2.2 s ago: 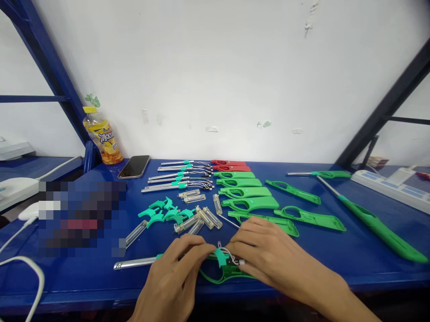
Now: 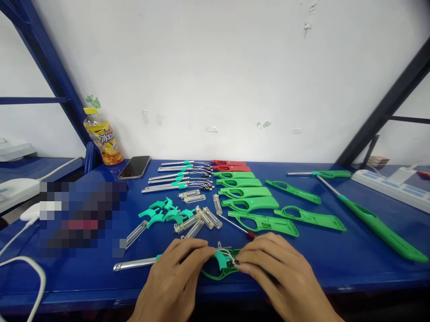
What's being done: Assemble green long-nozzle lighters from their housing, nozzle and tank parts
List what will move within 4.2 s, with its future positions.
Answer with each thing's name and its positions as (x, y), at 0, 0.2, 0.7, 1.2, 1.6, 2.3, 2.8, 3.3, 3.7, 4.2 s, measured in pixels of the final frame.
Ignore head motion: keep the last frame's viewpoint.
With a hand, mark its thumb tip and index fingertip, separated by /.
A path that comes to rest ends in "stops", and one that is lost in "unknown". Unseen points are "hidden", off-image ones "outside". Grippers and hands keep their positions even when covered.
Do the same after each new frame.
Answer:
left hand: (197, 252)/(216, 250) (201, 252)/(218, 251) (204, 252)/(218, 255) (205, 250)/(217, 254) (206, 251)/(217, 255) (205, 252)/(219, 254) (204, 252)/(218, 253) (206, 253)/(220, 254) (204, 252)/(218, 253) (197, 251)/(218, 250)
right hand: (241, 260)/(236, 267) (242, 257)/(238, 266) (240, 254)/(237, 265) (240, 253)/(237, 265) (242, 253)/(237, 264) (245, 253)/(238, 262) (247, 253)/(239, 263) (242, 254)/(239, 265) (239, 257)/(238, 265) (236, 265)/(235, 268)

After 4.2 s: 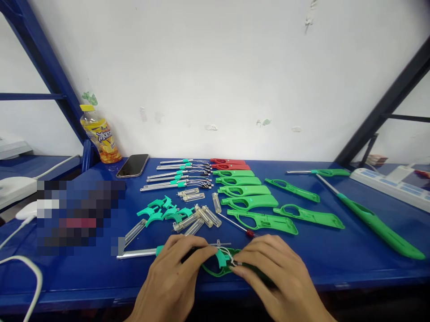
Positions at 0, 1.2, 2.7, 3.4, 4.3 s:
left hand: (197, 250)/(218, 249) (199, 250)/(219, 248) (214, 262)/(224, 251) (214, 261)/(225, 250) (183, 255)/(191, 243)
right hand: (235, 263)/(235, 266) (238, 259)/(236, 263) (238, 255)/(238, 266) (239, 259)/(230, 262) (231, 273)/(228, 247)

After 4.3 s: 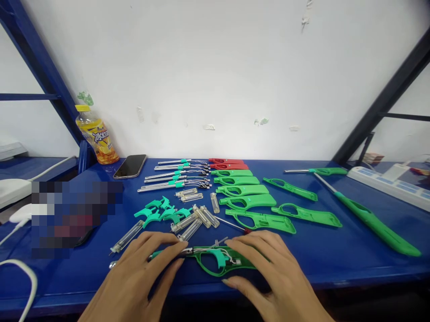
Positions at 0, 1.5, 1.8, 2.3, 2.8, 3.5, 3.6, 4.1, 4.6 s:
left hand: (180, 257)/(188, 244) (176, 255)/(199, 250) (183, 249)/(200, 259) (171, 263)/(203, 254) (173, 256)/(200, 261) (173, 258)/(200, 258) (172, 258)/(201, 257) (165, 269)/(209, 248) (161, 275)/(209, 249)
right hand: (229, 274)/(226, 247) (230, 269)/(225, 257) (230, 269)/(226, 258) (230, 272)/(222, 242) (234, 270)/(221, 248) (232, 273)/(222, 255) stops

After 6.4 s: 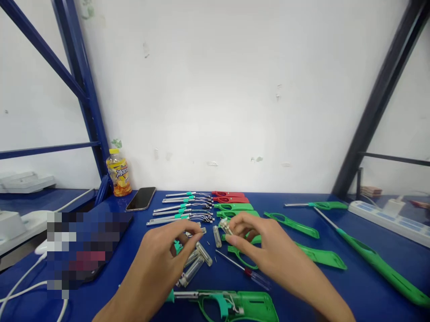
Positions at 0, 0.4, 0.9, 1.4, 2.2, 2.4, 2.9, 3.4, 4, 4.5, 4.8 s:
open green lighter housing with nozzle and trigger: (214, 303) (214, 303) (214, 303) (214, 303) (214, 303) (214, 303) (214, 303) (225, 306) stops
clear plastic fuel tank: (226, 228) (223, 235) (225, 239) (225, 238) (209, 237) (208, 238) (251, 245) (253, 285) (250, 288) stops
small metal valve lever: (203, 231) (205, 230) (207, 236) (209, 239) (201, 237) (200, 238) hidden hidden hidden hidden hidden
left hand: (197, 233)/(201, 239) (202, 231)/(208, 231) (206, 230)/(204, 226) (208, 232)/(207, 231) (205, 230)/(182, 245) (207, 230)/(184, 245) (226, 268)/(226, 270) (227, 283)/(231, 295) (226, 283)/(230, 296) (224, 277)/(230, 296) (224, 278)/(231, 296)
right hand: (225, 234)/(226, 237) (220, 239)/(215, 236) (221, 244)/(213, 238) (220, 243)/(212, 237) (234, 236)/(206, 234) (232, 237)/(206, 237) (256, 254)/(243, 238) (255, 280)/(245, 282) (252, 284)/(240, 285) (249, 285)/(238, 284) (248, 286)/(236, 284)

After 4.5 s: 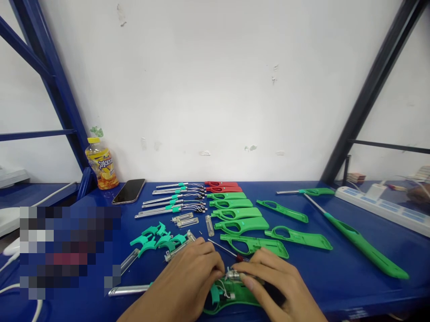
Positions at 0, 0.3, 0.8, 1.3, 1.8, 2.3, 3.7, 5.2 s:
open green lighter housing with nozzle and trigger: (215, 295) (215, 295) (216, 295) (215, 294) (214, 294) (215, 294) (218, 294) (224, 293)
left hand: (216, 266)/(222, 284) (216, 268)/(222, 285) (216, 270)/(224, 277) (215, 266)/(220, 282) (215, 264)/(220, 282) (206, 297)/(217, 281) (201, 291)/(216, 298) (203, 298)/(219, 294)
right hand: (241, 273)/(229, 272) (240, 274)/(228, 273) (242, 273)/(231, 270) (243, 273)/(231, 270) (242, 273)/(229, 268) (245, 269)/(237, 275) (246, 270)/(236, 277) (248, 282)/(234, 286)

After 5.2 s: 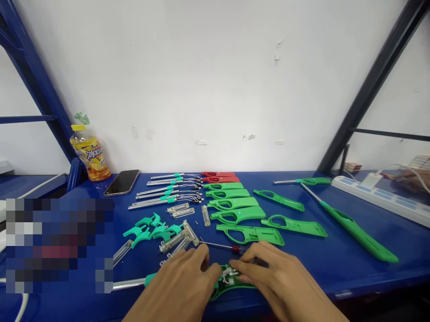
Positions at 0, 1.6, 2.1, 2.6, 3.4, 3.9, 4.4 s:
open green lighter housing with nozzle and trigger: (218, 282) (218, 280) (207, 277) stops
clear plastic fuel tank: (234, 271) (243, 268) stops
green housing half shell: (296, 225) (295, 225) (295, 225) (305, 224) (287, 231) (307, 220) (305, 221)
left hand: (197, 286)/(214, 282) (206, 283)/(222, 293) (180, 268)/(210, 255) (172, 259)/(202, 250) (200, 259)/(220, 226) (191, 255)/(214, 231) (186, 255)/(208, 227)
right hand: (243, 270)/(229, 274) (300, 227)/(293, 214) (305, 232)/(298, 217) (318, 233)/(319, 212) (309, 246)/(306, 230) (307, 227)/(305, 216) (284, 204)/(282, 198)

